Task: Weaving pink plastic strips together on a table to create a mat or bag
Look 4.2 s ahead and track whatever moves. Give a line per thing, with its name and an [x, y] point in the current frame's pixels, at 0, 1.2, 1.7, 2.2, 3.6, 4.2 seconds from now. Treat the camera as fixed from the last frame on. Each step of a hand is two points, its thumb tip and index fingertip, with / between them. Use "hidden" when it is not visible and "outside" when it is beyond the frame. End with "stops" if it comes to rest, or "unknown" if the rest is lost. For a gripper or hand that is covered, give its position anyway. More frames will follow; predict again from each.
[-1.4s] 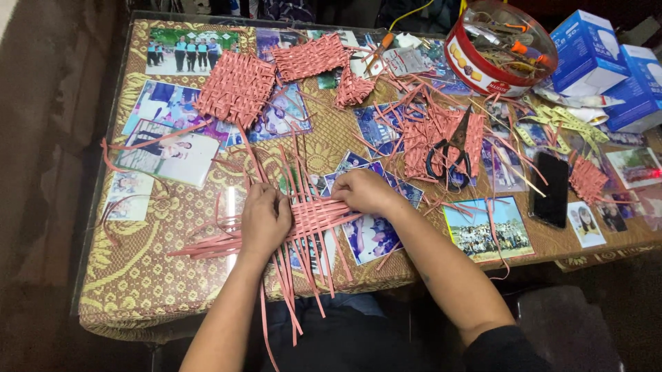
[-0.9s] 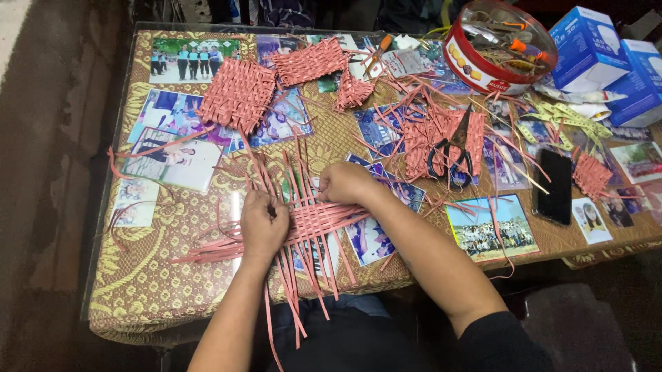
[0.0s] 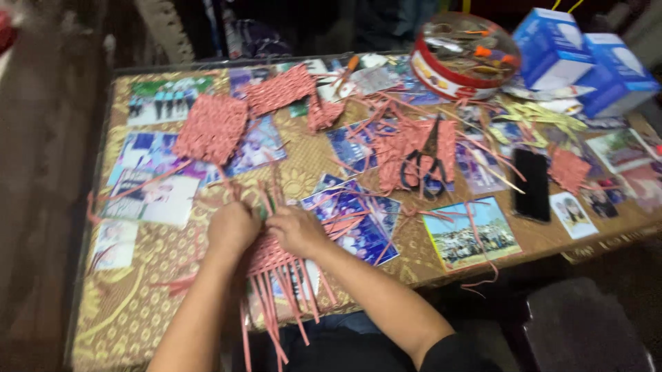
unfinished pink woven mat: [271, 248] [263, 256] [268, 257] [265, 259] [260, 262] [257, 264]
left hand: [253, 211]/[248, 218] [248, 230]/[256, 221] [256, 233]/[255, 230] [241, 238]/[235, 243] [238, 241]/[245, 239] [237, 240]/[244, 241]
right hand: [270, 230]/[267, 226] [262, 229]/[264, 228] [263, 230]/[265, 229] [268, 250]/[275, 218] [264, 250]/[278, 234] [250, 241]/[248, 238]

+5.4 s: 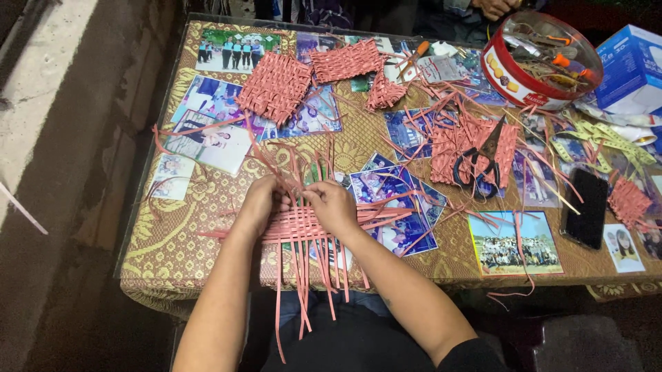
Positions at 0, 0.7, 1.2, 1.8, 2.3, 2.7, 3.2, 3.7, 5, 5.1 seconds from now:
unfinished pink woven mat: [298, 224] [295, 226] [294, 226] [295, 228] [294, 229] [294, 229] [298, 229] [316, 225] stops
left hand: [284, 183]/[290, 188] [282, 193]/[282, 190] [279, 190]/[278, 195] [284, 187]/[283, 180] [282, 184]/[284, 191] [277, 187]/[279, 190] [275, 194]/[277, 187] [294, 209]/[282, 199] [296, 211]/[288, 199] [295, 211]/[288, 199]
right hand: [305, 196]/[305, 193] [304, 200]/[303, 196] [296, 196]/[289, 188] [294, 195]/[289, 194] [295, 195]/[290, 196] [295, 197]/[291, 198] [293, 200]/[289, 197] [332, 196]/[330, 184] [365, 202]/[366, 199] [365, 196]/[365, 196]

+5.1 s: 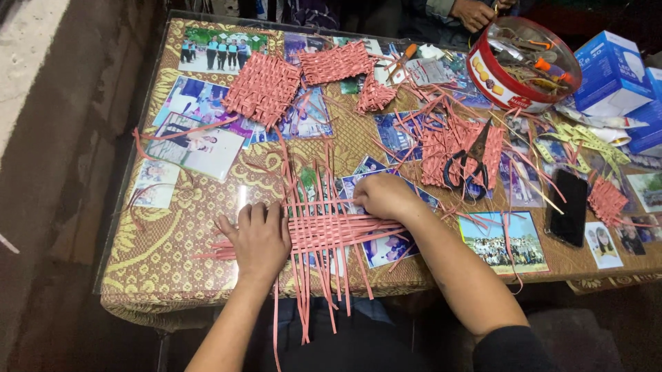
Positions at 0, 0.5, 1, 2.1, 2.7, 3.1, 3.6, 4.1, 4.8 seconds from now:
unfinished pink woven mat: [312, 231] [313, 232] [306, 232] [310, 221] [308, 230] [312, 225] [312, 226] [314, 225] [328, 220]
left hand: [285, 218]/[278, 205] [288, 218]/[279, 205] [288, 219]/[278, 202] [289, 216]/[280, 214] [297, 226]/[291, 216] [300, 229]/[294, 216] [300, 224]/[294, 213] [301, 222]/[297, 215] [317, 221]/[320, 204]
right hand: [357, 201]/[357, 201] [340, 203]/[341, 202] [303, 221]/[304, 202] [299, 222]/[316, 216] [302, 226]/[316, 215] [307, 220]/[319, 207] [308, 224]/[319, 209] [310, 223]/[317, 208] [326, 219]/[337, 204]

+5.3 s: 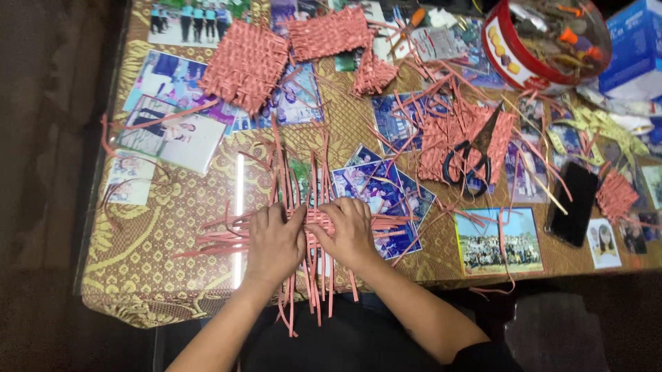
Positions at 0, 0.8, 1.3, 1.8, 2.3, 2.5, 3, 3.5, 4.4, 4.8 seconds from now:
unfinished pink woven mat: [309, 227] [314, 220] [272, 216] [265, 212] [268, 209] stops
left hand: [299, 227]/[303, 211] [311, 204]/[294, 173] [263, 202]/[244, 178] [253, 191]/[248, 174] [257, 188]/[240, 177] [259, 185]/[243, 183] [258, 182]/[248, 184] [260, 186]/[253, 182] [261, 186]/[262, 178] [266, 185]/[265, 178]
right hand: [309, 227]/[320, 211] [331, 244]/[335, 228] [300, 248]/[297, 239] [266, 186]/[265, 174] [270, 183]/[272, 170] [272, 182]/[273, 172] [275, 183]/[275, 175] [272, 184]/[268, 176] [272, 187]/[270, 175] [276, 188]/[282, 172]

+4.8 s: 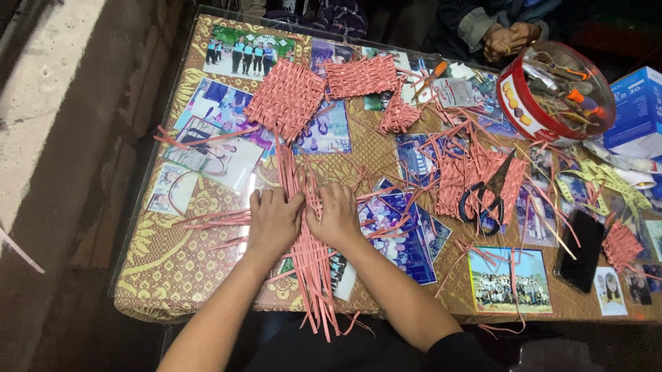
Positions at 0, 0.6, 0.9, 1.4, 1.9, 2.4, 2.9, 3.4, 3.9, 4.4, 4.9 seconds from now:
unfinished pink woven mat: [303, 227] [306, 228] [313, 228] [318, 242] [318, 238] [319, 237] [319, 241] [318, 229] stops
long pink plastic strip: [514, 277] [514, 277] [514, 277] [514, 277] [519, 276] [597, 249] [476, 229] [435, 276] [362, 322] [426, 282] [384, 310]
left hand: [302, 206]/[301, 199] [308, 204]/[304, 200] [308, 214]/[306, 202] [314, 218]/[319, 198] [313, 222]/[319, 204] [314, 222]/[319, 202] [316, 219]/[319, 209] [317, 282]/[327, 266] [341, 333]/[344, 328] [243, 310]/[241, 311] [377, 330]/[375, 316]
right hand: [309, 210]/[317, 195] [312, 210]/[321, 197] [317, 207]/[324, 196] [332, 213]/[329, 204] [522, 273]/[534, 275] [590, 267]/[599, 268] [473, 251]/[481, 231] [461, 290]/[442, 278] [381, 329]/[369, 319] [467, 289]/[457, 283] [434, 301]/[427, 298]

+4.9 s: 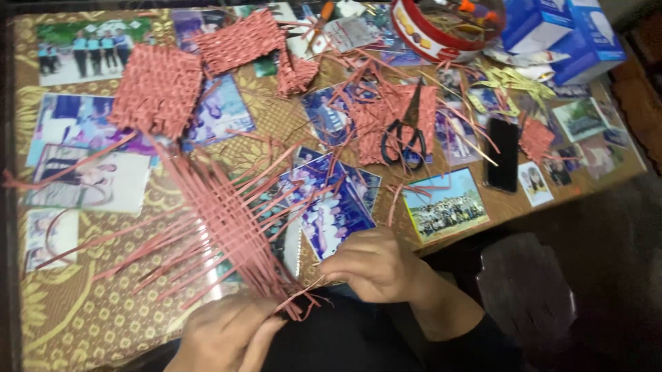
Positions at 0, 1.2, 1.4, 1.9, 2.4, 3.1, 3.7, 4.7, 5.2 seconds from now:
unfinished pink woven mat: [230, 225] [232, 226] [231, 228] [225, 214] [240, 218] [244, 241] [258, 242] stops
long pink plastic strip: [305, 289] [367, 204] [382, 212] [389, 247] [388, 301] [365, 238] [293, 229] [323, 190] [331, 195]
left hand: [282, 321]/[278, 307] [248, 271]/[243, 245] [253, 275]/[249, 250] [261, 248]/[254, 233] [260, 255]/[260, 214] [294, 260]/[256, 217] [277, 230]/[271, 217] [287, 230]/[284, 209] [286, 230]/[283, 210]
right hand: [327, 272]/[324, 269] [393, 229]/[379, 211] [407, 231]/[398, 219] [403, 279]/[400, 271] [421, 325]/[409, 286] [377, 276]/[368, 276] [308, 231]/[296, 232] [329, 189]/[325, 189] [334, 197]/[332, 198]

